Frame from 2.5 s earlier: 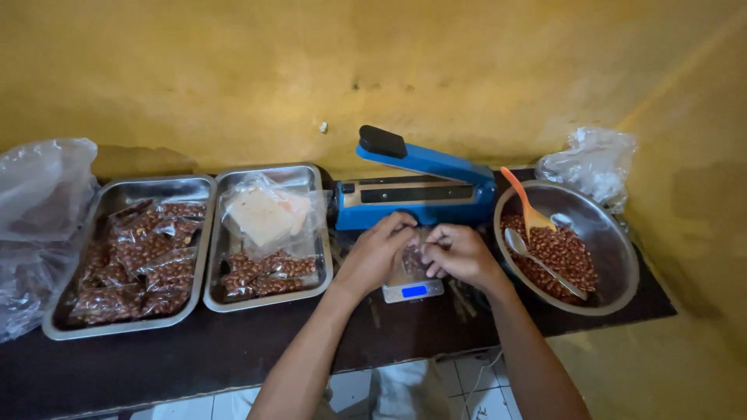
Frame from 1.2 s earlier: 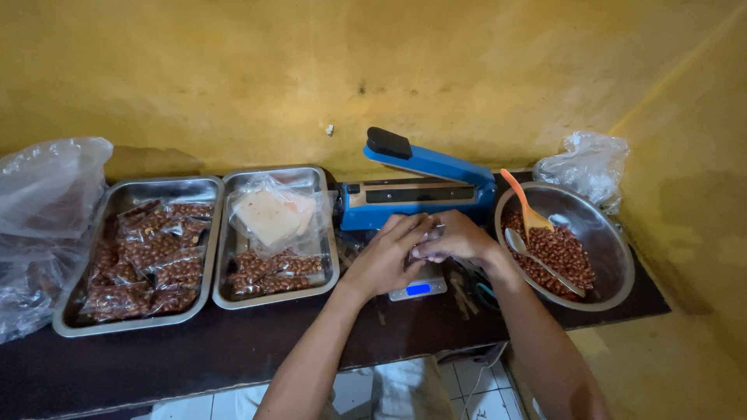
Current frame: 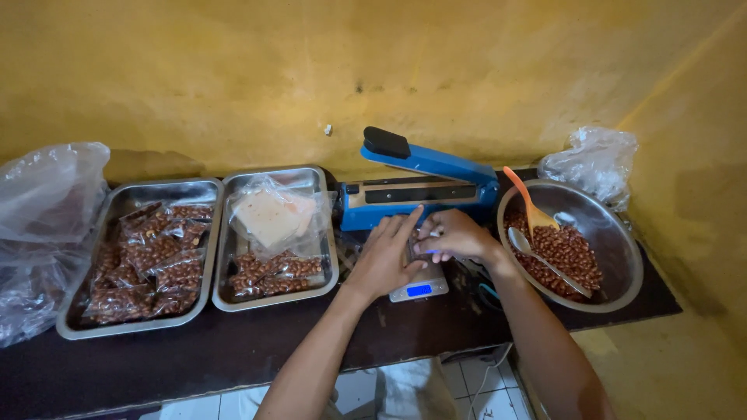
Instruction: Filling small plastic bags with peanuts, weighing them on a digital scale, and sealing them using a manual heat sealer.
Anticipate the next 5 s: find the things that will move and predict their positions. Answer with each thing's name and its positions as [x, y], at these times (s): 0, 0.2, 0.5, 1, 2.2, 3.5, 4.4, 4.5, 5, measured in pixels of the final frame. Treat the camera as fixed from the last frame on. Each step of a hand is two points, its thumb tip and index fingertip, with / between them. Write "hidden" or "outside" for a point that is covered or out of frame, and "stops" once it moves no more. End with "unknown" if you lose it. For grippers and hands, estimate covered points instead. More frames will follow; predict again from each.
metal spoon: [543, 260] [543, 260] [543, 260] [543, 260] [543, 260] [543, 260] [559, 246] [555, 249] [559, 256]
left hand: [421, 268]/[421, 207] [423, 266]/[422, 225] [421, 264]/[418, 228] [420, 263]/[418, 227] [422, 268]/[419, 212] [422, 273]/[421, 216] [514, 236]/[538, 226] [514, 237]/[540, 229] [537, 242]/[543, 241]
right hand: [415, 247]/[418, 239] [415, 246]/[418, 238] [427, 240]/[432, 225] [426, 254]/[423, 250] [424, 230]/[422, 227] [445, 249]/[444, 236] [566, 245]/[562, 249] [558, 251]/[557, 255] [558, 258]/[554, 254]

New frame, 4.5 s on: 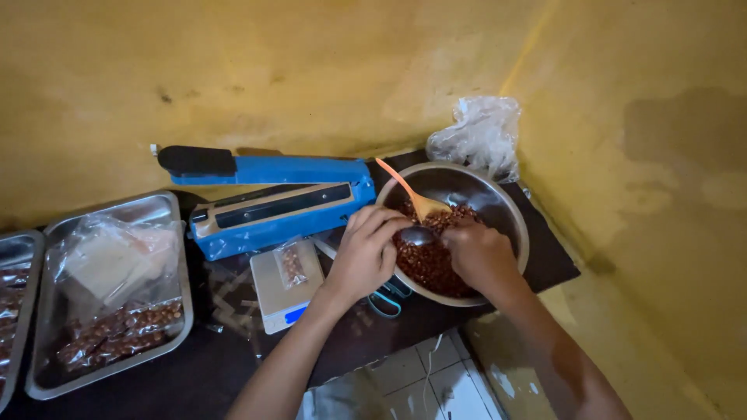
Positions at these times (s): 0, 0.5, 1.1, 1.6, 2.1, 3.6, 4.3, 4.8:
small clear plastic bag of peanuts: [291, 266] [291, 266] [291, 266] [291, 266] [284, 269] hidden [269, 272] [277, 272]
metal spoon: [445, 239] [447, 246] [439, 246] [356, 250] [334, 258] [331, 256] [305, 256] [305, 253]
left hand: [386, 239]/[412, 226] [402, 245]/[411, 241] [303, 238]/[320, 222] [307, 290]/[294, 232] [292, 288]/[285, 236] [272, 272]/[278, 259] [267, 293]/[263, 244] [281, 295]/[274, 237]
right hand: [449, 240]/[450, 244] [446, 249]/[444, 244] [442, 244]/[444, 239] [353, 239]/[367, 253] [335, 246]/[357, 265] [337, 244]/[362, 252] [315, 247]/[334, 258] [309, 248]/[325, 261]

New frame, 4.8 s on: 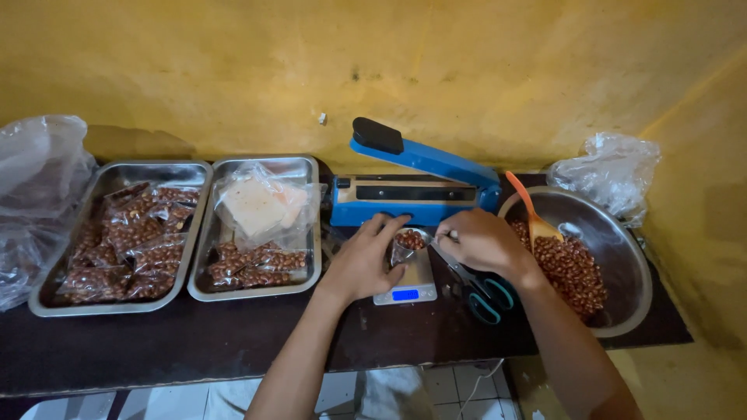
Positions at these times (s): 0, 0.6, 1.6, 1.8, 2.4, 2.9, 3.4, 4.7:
small clear plastic bag of peanuts: [400, 251] [402, 250] [402, 249] [404, 250] [403, 245] [403, 244] hidden [430, 240]
metal spoon: [440, 239] [436, 237] [446, 237] [439, 229] [444, 228] [458, 227] [564, 250] [565, 261]
left hand: [404, 272]/[410, 218] [396, 273]/[398, 214] [401, 271]/[409, 212] [401, 273]/[409, 215] [400, 271]/[407, 210] [398, 270]/[406, 209] [433, 240]/[457, 224] [490, 230]/[512, 219]
right hand: [439, 236]/[449, 251] [435, 236]/[453, 254] [450, 235]/[458, 242] [442, 224]/[450, 235] [444, 229]/[443, 227] [461, 230]/[460, 232] [558, 248]/[568, 259] [567, 264]/[571, 258]

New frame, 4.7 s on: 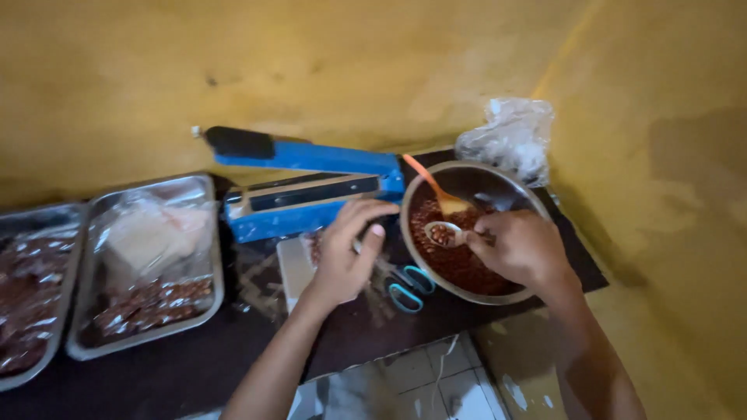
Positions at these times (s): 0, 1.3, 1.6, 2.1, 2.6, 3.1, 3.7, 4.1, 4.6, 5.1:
metal spoon: [472, 238] [348, 227] [365, 225] [444, 236] [467, 259] [482, 257] [484, 261] [490, 264] [488, 260] [393, 226]
left hand: [376, 225]/[397, 209] [288, 237]/[312, 218] [293, 238]/[318, 221] [332, 257]/[358, 251] [391, 250]/[418, 245] [405, 270]/[430, 261] [402, 275]/[429, 263] [420, 272]/[438, 259] [422, 263]/[436, 253] [285, 222]/[306, 210]
right hand: [472, 241]/[478, 233] [341, 228]/[361, 233] [361, 227]/[376, 233] [438, 239]/[445, 244] [466, 258]/[468, 260] [476, 260]/[477, 264] [479, 260]/[482, 263] [482, 269]/[492, 271] [478, 259]/[487, 262] [381, 228]/[395, 234]

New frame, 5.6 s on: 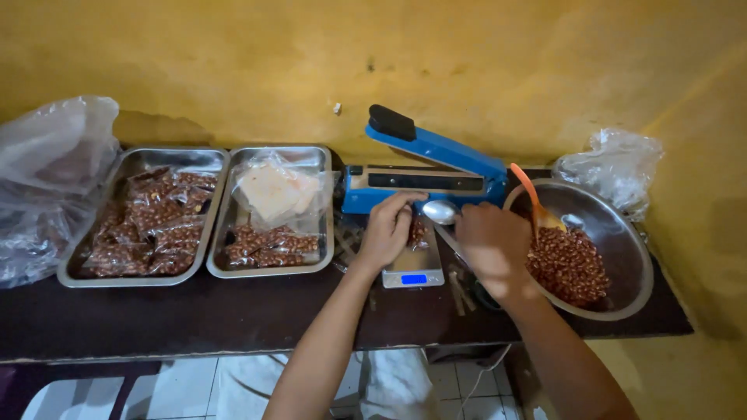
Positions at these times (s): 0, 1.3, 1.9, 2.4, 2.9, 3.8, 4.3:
metal spoon: [465, 217] [569, 273] [569, 277] [577, 274] [531, 239] [470, 222] [471, 224]
left hand: [405, 205]/[428, 197] [530, 267]/[545, 262] [551, 297]/[547, 268] [534, 270]/[536, 258] [458, 211]/[472, 202] [405, 204]/[423, 200] [408, 207]/[427, 203]
right hand: [460, 221]/[472, 238] [578, 276]/[567, 273] [578, 282]/[571, 277] [585, 279]/[579, 272] [536, 241]/[530, 237] [472, 224]/[469, 223] [475, 226]/[471, 222]

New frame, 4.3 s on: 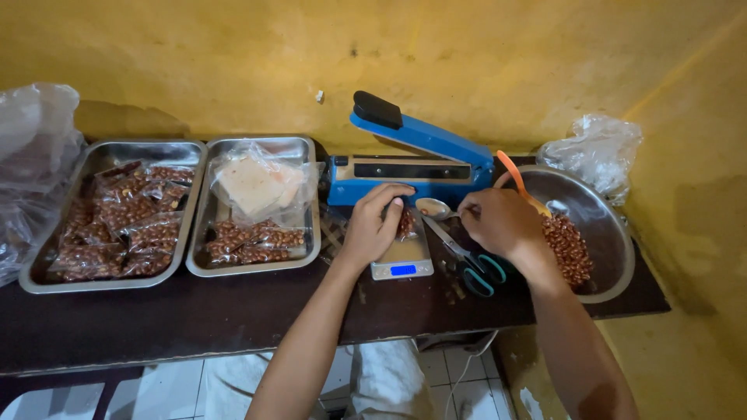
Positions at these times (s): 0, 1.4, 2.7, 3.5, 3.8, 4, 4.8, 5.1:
metal spoon: [460, 213] [460, 214] [450, 208] [487, 222] [554, 241] [547, 257] [537, 251] [537, 251]
left hand: [396, 197]/[416, 193] [395, 200]/[416, 196] [387, 206]/[410, 194] [399, 206]/[421, 199] [485, 244]/[502, 238] [534, 263]/[542, 256] [406, 211]/[423, 202] [395, 224]/[403, 208]
right hand: [464, 215]/[460, 211] [464, 210]/[460, 211] [451, 206]/[459, 209] [488, 221]/[492, 219] [563, 251]/[551, 240] [557, 262]/[545, 254] [443, 243]/[446, 217] [410, 226]/[411, 219]

